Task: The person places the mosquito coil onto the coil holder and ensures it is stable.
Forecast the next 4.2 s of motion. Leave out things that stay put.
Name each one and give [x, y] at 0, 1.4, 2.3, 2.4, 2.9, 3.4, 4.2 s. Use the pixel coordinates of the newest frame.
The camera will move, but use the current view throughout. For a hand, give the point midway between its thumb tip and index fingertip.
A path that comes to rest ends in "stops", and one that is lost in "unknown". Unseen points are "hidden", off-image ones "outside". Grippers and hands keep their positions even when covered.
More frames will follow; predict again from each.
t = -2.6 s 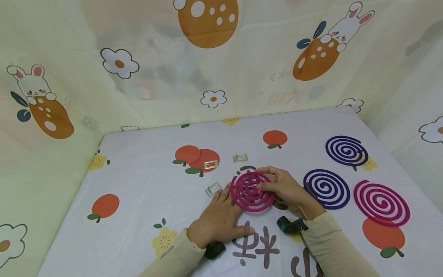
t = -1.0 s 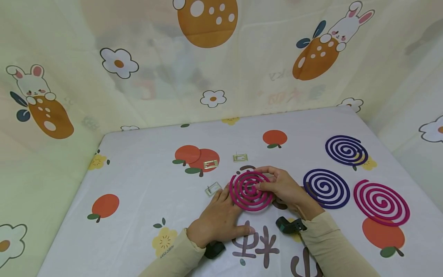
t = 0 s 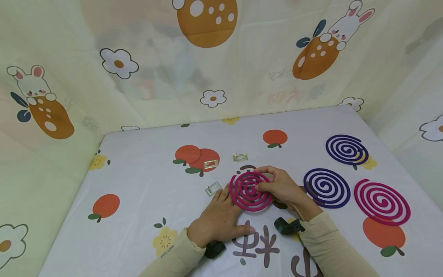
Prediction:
pink mosquito coil: [251, 191] [253, 191] [257, 184] [259, 182] [267, 171] [274, 163] [278, 159]
left hand: [260, 208] [243, 205] [254, 189] [256, 187] [264, 176] [271, 169] [274, 164]
right hand: [260, 179] [263, 178] [273, 182] [275, 180] [282, 170] [288, 162] [290, 159]

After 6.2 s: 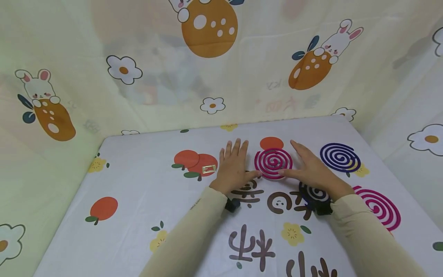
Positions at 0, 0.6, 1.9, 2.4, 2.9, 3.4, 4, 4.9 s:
dark purple mosquito coil: [319, 194] [319, 194] [314, 198] [306, 204] [299, 205] [288, 208] [276, 206] [263, 203]
gold metal coil holder: [238, 163] [238, 163] [241, 171] [245, 184] [249, 191] [250, 198] [250, 200] hidden
left hand: [260, 156] [242, 159] [246, 171] [249, 183] [252, 191] [253, 196] [255, 201] [254, 209]
right hand: [290, 155] [312, 164] [319, 187] [310, 191] [301, 190] [292, 191] [280, 187] [270, 186]

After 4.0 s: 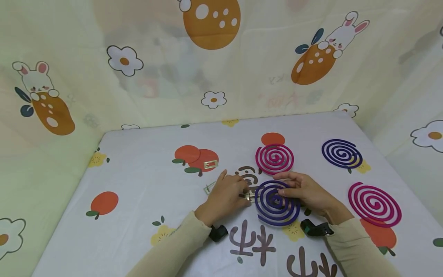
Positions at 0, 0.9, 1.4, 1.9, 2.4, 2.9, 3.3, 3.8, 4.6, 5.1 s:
dark purple mosquito coil: [278, 202] [265, 199] stops
left hand: [256, 197] [255, 205] [257, 209] stops
right hand: [282, 183] [271, 182] [269, 183] stops

